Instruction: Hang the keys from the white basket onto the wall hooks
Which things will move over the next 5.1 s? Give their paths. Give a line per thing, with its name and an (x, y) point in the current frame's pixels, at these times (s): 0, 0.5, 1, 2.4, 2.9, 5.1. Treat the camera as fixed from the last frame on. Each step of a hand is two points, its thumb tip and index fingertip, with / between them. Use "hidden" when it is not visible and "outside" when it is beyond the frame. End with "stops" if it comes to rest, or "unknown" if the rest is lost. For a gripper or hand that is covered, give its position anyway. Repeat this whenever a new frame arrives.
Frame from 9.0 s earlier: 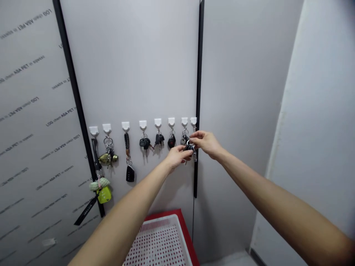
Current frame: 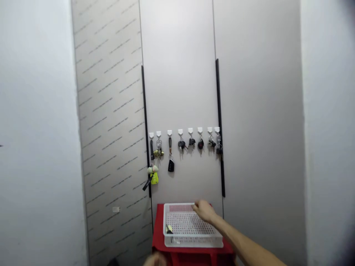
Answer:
black car fob with strap: (171, 164) (171, 164) (171, 164) (171, 164) (171, 164) (194, 224)
right hand: (193, 208)/(195, 217) (185, 140)/(185, 154) (186, 134)/(186, 149) (188, 131)/(190, 116) (183, 141)/(184, 124) (186, 205)/(185, 208)

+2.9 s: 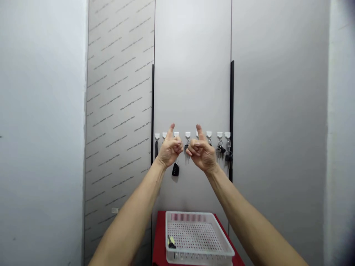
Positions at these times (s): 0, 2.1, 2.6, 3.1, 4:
keychain with neon yellow tag and black strap: (156, 151) hidden (156, 147) (161, 150) (166, 171)
keys with olive-gold charm: (169, 152) (169, 152) (169, 152) (171, 141) (178, 161)
black car fob with strap: (175, 169) (199, 234) stops
right hand: (196, 144)/(198, 124) (192, 212)/(190, 216) (189, 218)/(188, 217) (169, 144)/(166, 145) (178, 162)/(180, 166)

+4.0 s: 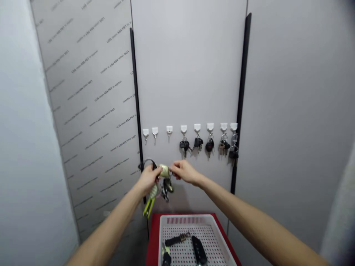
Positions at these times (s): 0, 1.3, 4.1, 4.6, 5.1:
keychain with neon yellow tag and black strap: (151, 192) (194, 231) hidden hidden hidden
keys with olive-gold charm: (166, 182) (198, 248) stops
wide bunch of black-headed keys: (185, 146) (194, 134) hidden hidden hidden
small bunch of black-headed keys: (198, 143) (196, 127) hidden hidden hidden
dark keys with metal clip: (234, 151) (234, 151) hidden (235, 149) (237, 136)
left hand: (164, 168)/(162, 170) (192, 131)/(195, 135) unknown
right hand: (170, 168)/(174, 174) (204, 127)/(201, 127) unknown

